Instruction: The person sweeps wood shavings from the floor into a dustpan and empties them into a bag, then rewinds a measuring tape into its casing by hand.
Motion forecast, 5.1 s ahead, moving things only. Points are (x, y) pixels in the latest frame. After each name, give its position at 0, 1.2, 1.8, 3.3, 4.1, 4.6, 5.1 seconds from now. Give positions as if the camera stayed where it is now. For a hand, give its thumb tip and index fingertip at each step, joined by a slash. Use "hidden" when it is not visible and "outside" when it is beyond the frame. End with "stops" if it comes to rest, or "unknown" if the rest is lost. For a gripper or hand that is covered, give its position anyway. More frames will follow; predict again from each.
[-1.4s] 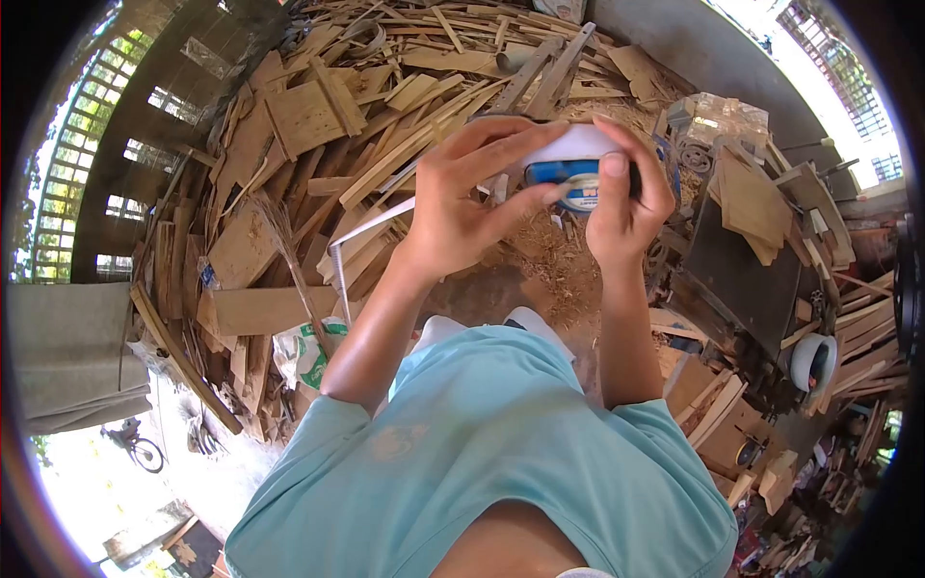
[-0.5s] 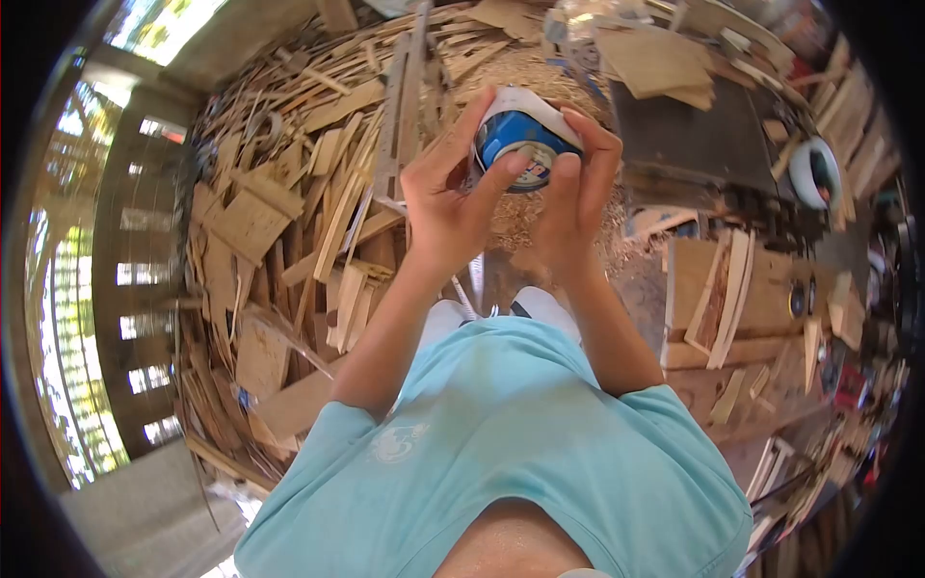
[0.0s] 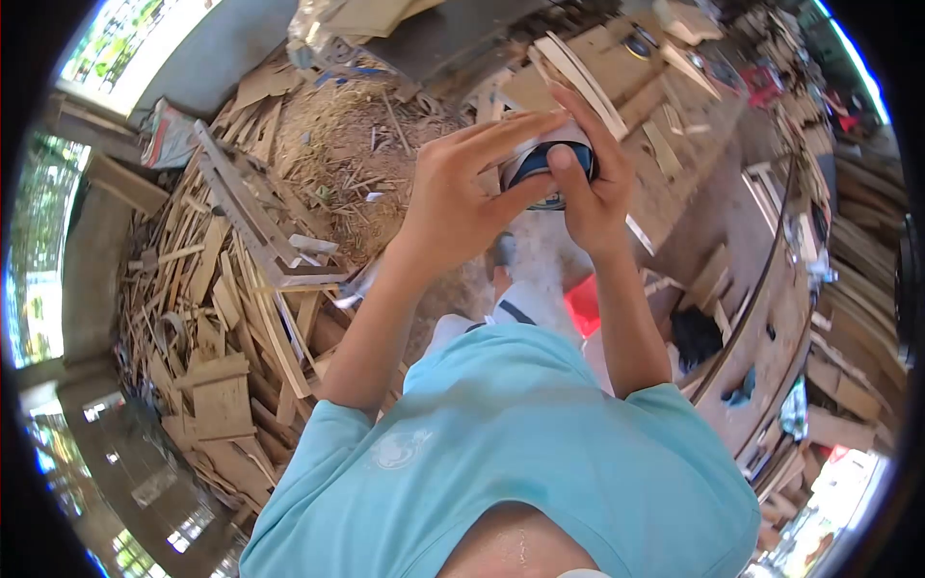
blue tape measure: (546, 165) (839, 358) (858, 276) (837, 103) (799, 33) (787, 12) outside
left hand: (549, 184)/(550, 111) (847, 345)/(841, 337) (860, 267)/(861, 260) (833, 93)/(830, 91) (794, 25)/(794, 28) (783, 7)/(781, 8) outside
right hand: (551, 149)/(559, 91) (839, 367)/(843, 363) (858, 275)/(864, 272) (838, 105)/(841, 105) (801, 31)/(801, 32) (788, 11)/(789, 12) outside

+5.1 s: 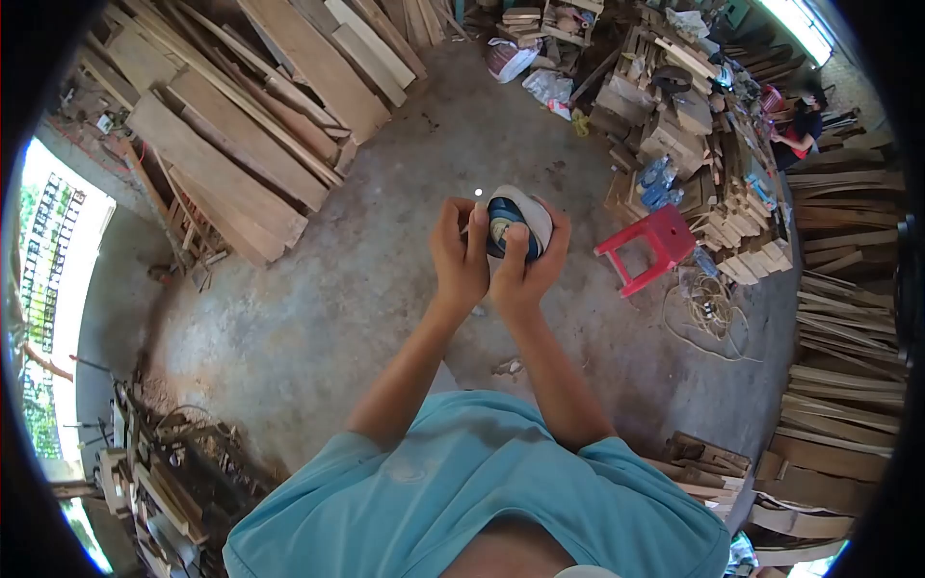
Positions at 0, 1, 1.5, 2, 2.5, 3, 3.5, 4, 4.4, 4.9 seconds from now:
blue tape measure: (515, 225) (450, 19) (402, 6) outside outside outside outside outside outside outside
left hand: (478, 207)/(481, 216) (448, 21)/(440, 22) (382, 1)/(386, 6) outside outside outside outside outside outside outside
right hand: (515, 225)/(535, 204) (447, 11)/(443, 5) outside/(399, 2) outside outside outside outside outside outside outside

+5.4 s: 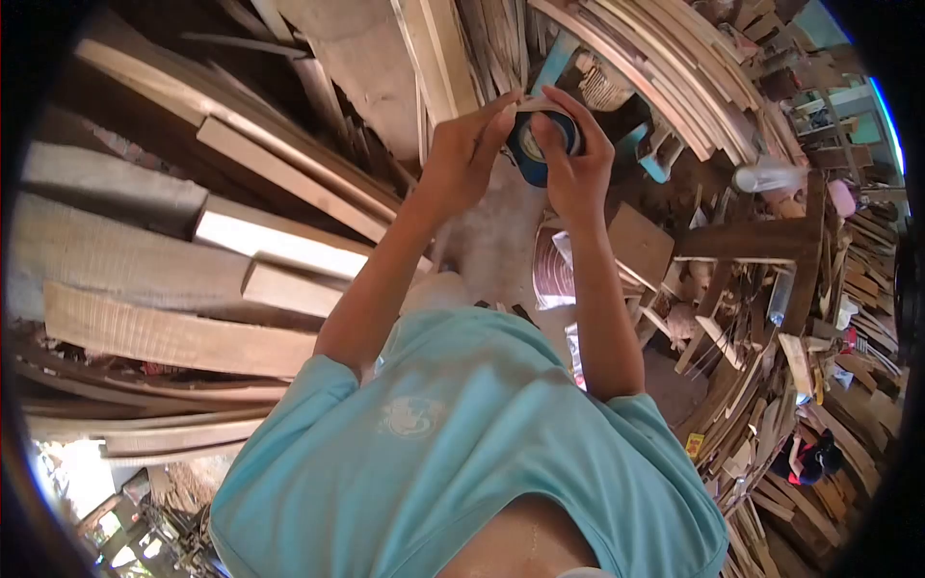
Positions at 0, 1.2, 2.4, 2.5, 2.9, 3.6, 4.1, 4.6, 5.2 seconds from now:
blue tape measure: (542, 140) outside outside outside outside hidden outside outside outside
left hand: (511, 118)/(515, 97) (572, 0)/(567, 6) outside outside outside unknown
right hand: (536, 120)/(550, 92) outside outside outside outside unknown

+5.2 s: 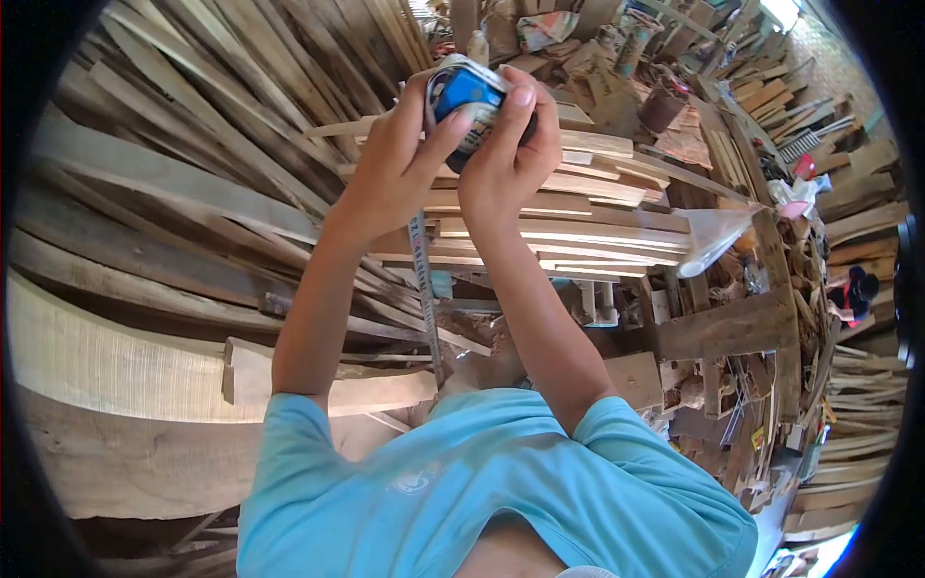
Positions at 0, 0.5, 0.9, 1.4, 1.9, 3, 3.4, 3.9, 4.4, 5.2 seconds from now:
blue tape measure: (471, 110) (334, 293) (313, 328) (309, 245) (370, 260) (409, 264) (431, 295) (458, 314) (548, 301) (692, 320)
left hand: (471, 117)/(456, 81) (294, 192)/(300, 160) (269, 322)/(285, 268) (293, 257)/(296, 242) (354, 276)/(352, 261) (423, 282)/(409, 254) (438, 298)/(428, 285) (471, 309)/(445, 293) (533, 281)/(512, 252) (696, 309)/(711, 294)
right hand: (524, 88)/(508, 73) (430, 287)/(424, 280) (459, 340)/(459, 340) (416, 306)/(392, 314) (457, 240)/(446, 253) (394, 267)/(400, 234) (414, 319)/(419, 263) (460, 356)/(455, 281) (541, 329)/(543, 280) (693, 317)/(665, 303)

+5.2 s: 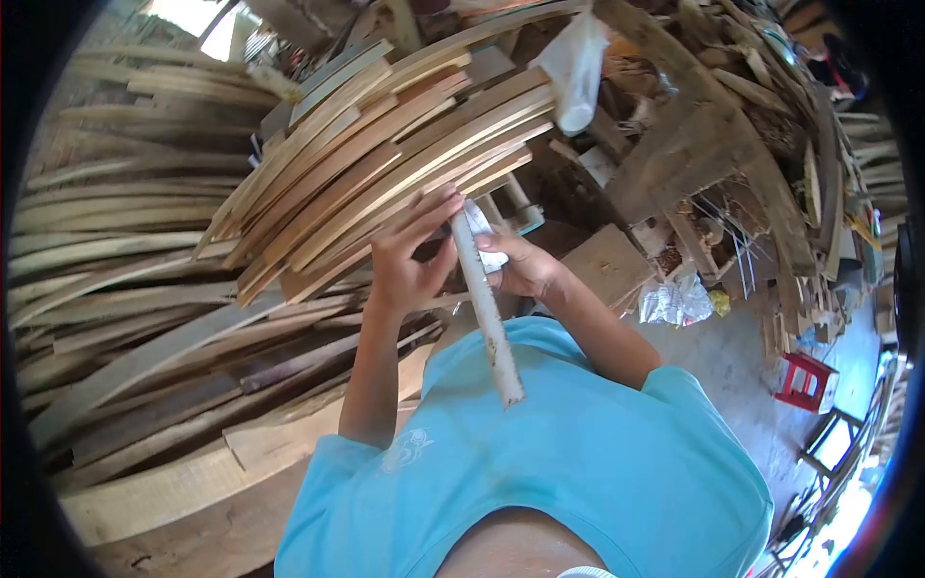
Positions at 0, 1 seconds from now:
blue tape measure: (478, 241) (712, 38)
left hand: (454, 233)/(463, 200) (730, 104)/(703, 8)
right hand: (477, 236)/(453, 230) (705, 29)/(679, 29)

